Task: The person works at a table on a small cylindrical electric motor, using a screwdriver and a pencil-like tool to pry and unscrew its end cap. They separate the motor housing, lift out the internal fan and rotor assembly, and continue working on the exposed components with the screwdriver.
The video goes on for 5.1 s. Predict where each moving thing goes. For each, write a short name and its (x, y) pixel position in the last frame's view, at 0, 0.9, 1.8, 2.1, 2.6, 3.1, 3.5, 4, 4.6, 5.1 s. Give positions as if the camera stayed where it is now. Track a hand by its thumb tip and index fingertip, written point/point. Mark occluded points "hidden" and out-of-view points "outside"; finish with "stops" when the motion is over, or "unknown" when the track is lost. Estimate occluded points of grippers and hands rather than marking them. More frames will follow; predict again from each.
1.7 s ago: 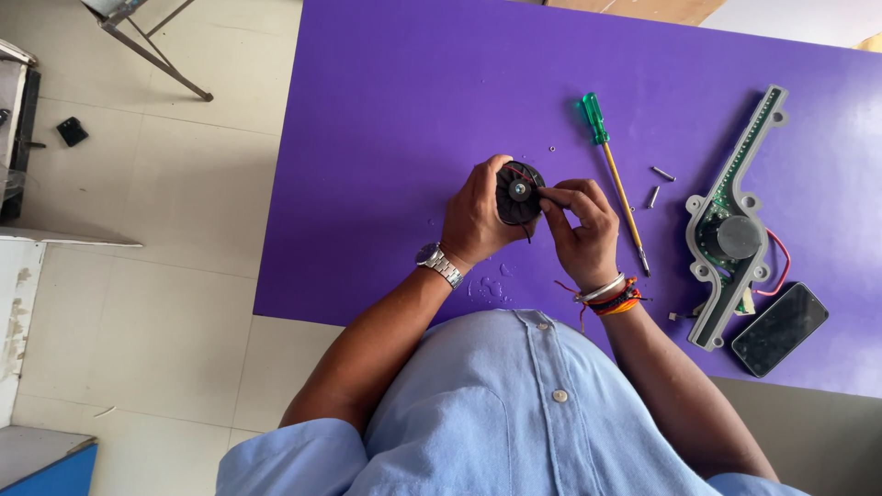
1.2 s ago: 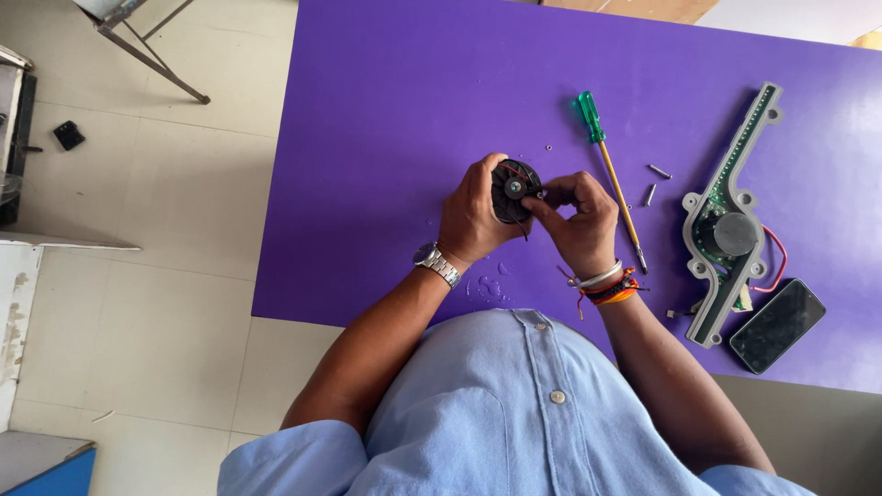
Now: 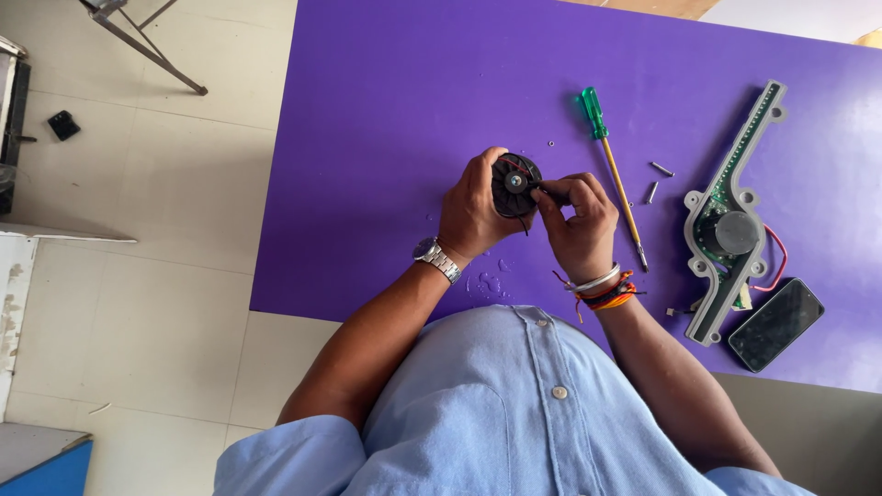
green-handled screwdriver: (616, 174) (616, 174) (616, 174) (616, 174) (616, 174) (616, 174) (616, 174) (619, 171) (758, 79) (713, 70)
right hand: (535, 194)/(546, 189) (540, 210)/(538, 194) (540, 200)/(537, 183) (532, 188)/(536, 175) (533, 189)/(539, 175) (531, 191)/(537, 177) (552, 177)/(565, 154) (610, 178)/(620, 175) (720, 94)/(650, 114) (690, 87)/(628, 107)

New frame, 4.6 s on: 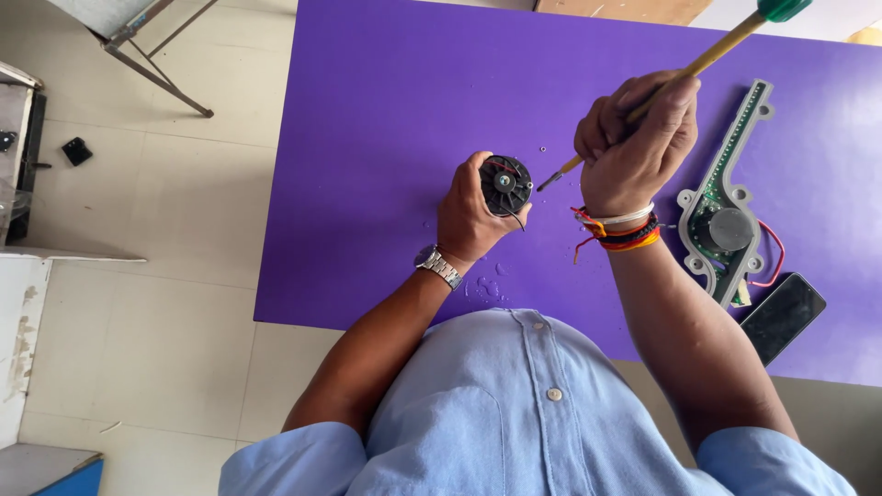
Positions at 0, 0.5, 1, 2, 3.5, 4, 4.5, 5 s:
green-handled screwdriver: (689, 72) (645, 65) (551, 79) hidden hidden hidden hidden (682, 49)
right hand: (698, 90)/(633, 112) (668, 84)/(611, 105) (583, 109)/(570, 98) (556, 159)/(551, 136) (540, 167)/(559, 159) (551, 174)/(540, 152) (561, 155)/(556, 125) (560, 147)/(564, 134)

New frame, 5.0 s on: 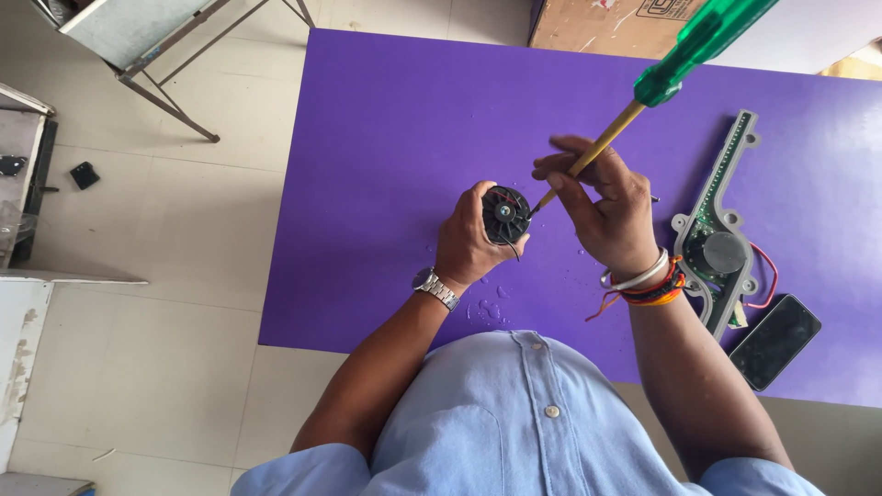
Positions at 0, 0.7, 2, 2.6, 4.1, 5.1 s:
green-handled screwdriver: (634, 109) (631, 104) (606, 127) (641, 126) (621, 153) (624, 124)
right hand: (553, 170)/(556, 158) (559, 177)/(558, 143) (550, 184)/(540, 162) (542, 186)/(576, 164) (542, 199)/(552, 183) (541, 188)/(550, 175)

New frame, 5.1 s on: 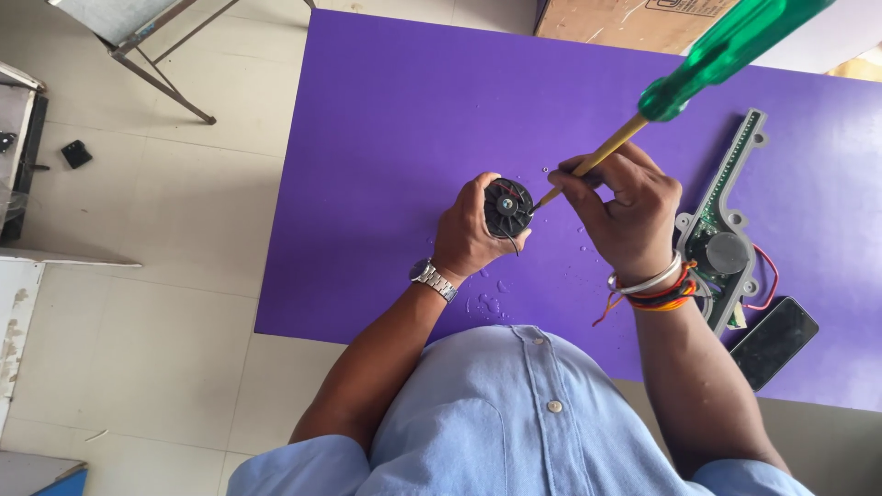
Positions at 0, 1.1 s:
green-handled screwdriver: (641, 120) (654, 133)
right hand: (551, 183)/(561, 170) (805, 23)/outside

